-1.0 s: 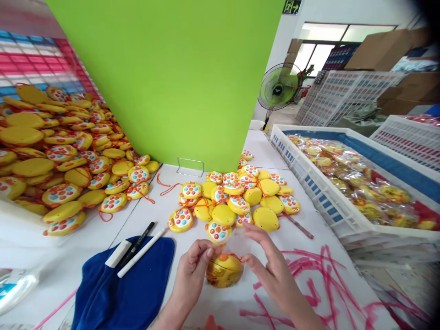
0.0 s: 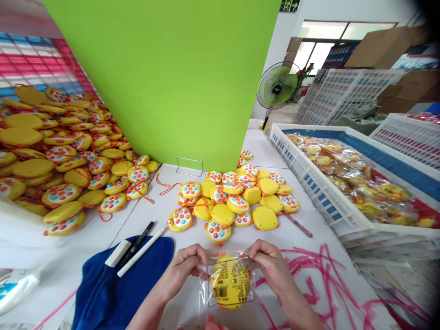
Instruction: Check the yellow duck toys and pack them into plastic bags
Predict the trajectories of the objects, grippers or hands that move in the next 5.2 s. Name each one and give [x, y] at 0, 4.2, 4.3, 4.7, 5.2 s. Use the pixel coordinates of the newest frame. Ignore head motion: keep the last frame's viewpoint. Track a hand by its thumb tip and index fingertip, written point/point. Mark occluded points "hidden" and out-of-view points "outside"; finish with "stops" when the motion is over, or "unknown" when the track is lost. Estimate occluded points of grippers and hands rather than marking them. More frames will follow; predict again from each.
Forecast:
left hand: [205, 257]/[207, 265] outside outside outside outside

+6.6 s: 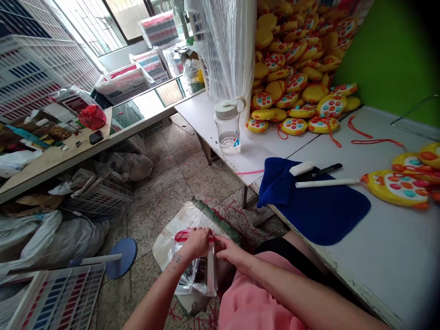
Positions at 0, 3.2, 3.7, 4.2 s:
left hand: [208, 240]/[211, 237] outside outside [393, 267]/[374, 269]

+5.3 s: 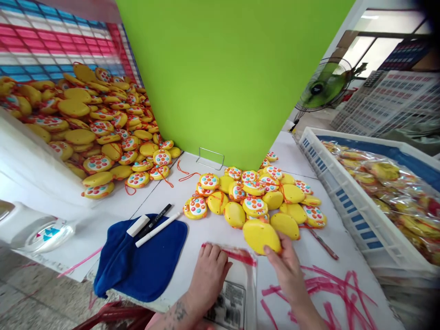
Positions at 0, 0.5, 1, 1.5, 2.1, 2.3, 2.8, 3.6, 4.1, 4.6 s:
stack of clear plastic bags: [232, 293] [232, 293] [232, 293] [232, 293] [232, 293] [232, 293] [232, 293] [232, 293] [232, 293] [228, 304]
yellow duck toy: [261, 237] [291, 239] [269, 261] [255, 268] [254, 270] [252, 270] [254, 272] [273, 249] [264, 246] [278, 245]
left hand: [227, 261]/[226, 261] [228, 261]/[229, 256] [233, 256]/[236, 256] [257, 274]/[251, 239] [246, 265]/[243, 262] [242, 265]/[245, 266] [217, 245]/[224, 251] [229, 267]/[229, 260] [229, 265]/[230, 254] [231, 271]/[223, 250]
right hand: [265, 245]/[265, 231] [296, 249]/[299, 236] [291, 270]/[279, 270] [275, 274]/[263, 278] [272, 277]/[259, 280] [265, 280]/[253, 280] [273, 280]/[262, 280] [272, 260]/[281, 248] [271, 246]/[271, 239] [255, 264]/[252, 247]

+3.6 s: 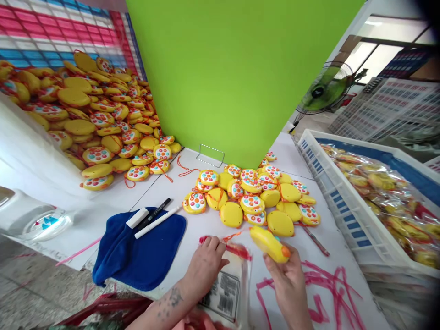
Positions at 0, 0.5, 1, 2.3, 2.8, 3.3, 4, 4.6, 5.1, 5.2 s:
stack of clear plastic bags: [224, 286] [224, 286] [226, 291] [238, 272] [244, 292] stops
yellow duck toy: [269, 244] [260, 241] [273, 240] [273, 240] [273, 240] [272, 244] [277, 237] [236, 245] [234, 263] [233, 264]
left hand: [225, 260]/[225, 254] [225, 259]/[227, 248] [227, 264]/[220, 244] [209, 215]/[209, 210] [228, 260]/[226, 254] [223, 265]/[222, 262] [230, 263]/[234, 254] [232, 262]/[231, 265] [230, 256]/[230, 258] [231, 256]/[231, 259]
right hand: [267, 254]/[276, 243] [267, 242]/[267, 235] [251, 258]/[249, 242] [251, 253]/[248, 246] [271, 259]/[272, 250] [269, 245]/[280, 236] [285, 243]/[290, 227] [241, 242]/[239, 230] [257, 242]/[251, 236] [251, 248]/[247, 239]

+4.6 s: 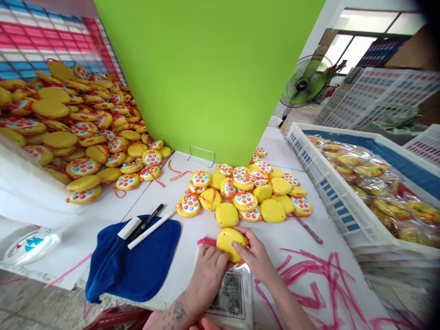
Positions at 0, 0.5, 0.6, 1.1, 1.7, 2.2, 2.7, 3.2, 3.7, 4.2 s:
yellow duck toy: [232, 244] [231, 262] [230, 263] [224, 270] [232, 277] [230, 279] [228, 277] [228, 272] [230, 269] [367, 190]
clear plastic bag: [229, 286] [229, 280] [229, 279] [224, 266] [232, 272] [230, 272] [229, 271] [228, 268] [230, 267] [367, 194]
pink peel-off strip: hidden hidden hidden [228, 235] [228, 241] [245, 239] [282, 249] [283, 233] stops
left hand: [229, 261]/[228, 264] [227, 256]/[227, 257] [227, 255]/[228, 258] [212, 243]/[208, 230] [224, 243]/[225, 243] [222, 245]/[228, 244] [221, 249]/[218, 247] [216, 244]/[220, 237] [214, 238]/[203, 251] [221, 256]/[224, 252]
right hand: [236, 241]/[234, 229] [252, 238]/[247, 233] [247, 245]/[242, 237] [250, 240]/[249, 234] [239, 242]/[233, 230] [255, 231]/[252, 226] [301, 243]/[291, 233] [251, 247]/[249, 242] [257, 237]/[249, 242] [365, 231]/[374, 221]

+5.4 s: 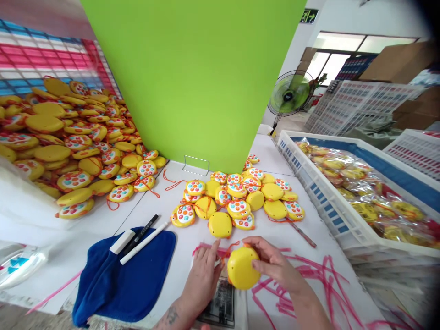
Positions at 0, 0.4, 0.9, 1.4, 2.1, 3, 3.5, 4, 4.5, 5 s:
yellow duck toy: [243, 268] [225, 257] [223, 266] [221, 302] [219, 296] [225, 286] stops
clear plastic bag: hidden [221, 292] [220, 288] [221, 298] [219, 289] [225, 280] stops
pink peel-off strip: hidden hidden hidden [227, 271] [219, 250] [220, 247] [233, 244] [276, 237] [285, 242] [268, 257]
left hand: [219, 264]/[223, 245] [221, 265]/[224, 265] [218, 262]/[219, 263] [221, 272]/[223, 274] [223, 272]/[222, 275] [219, 252]/[220, 253] [222, 256]/[228, 257] [215, 251]/[216, 254] stops
right hand: [253, 257]/[247, 241] [225, 242]/[218, 237] [238, 245]/[231, 241] [246, 249]/[250, 266] [230, 252]/[229, 265] [236, 248]/[232, 240] [240, 239]/[239, 238] [292, 242]/[290, 238] [294, 239]/[300, 247] [292, 254]/[283, 259]

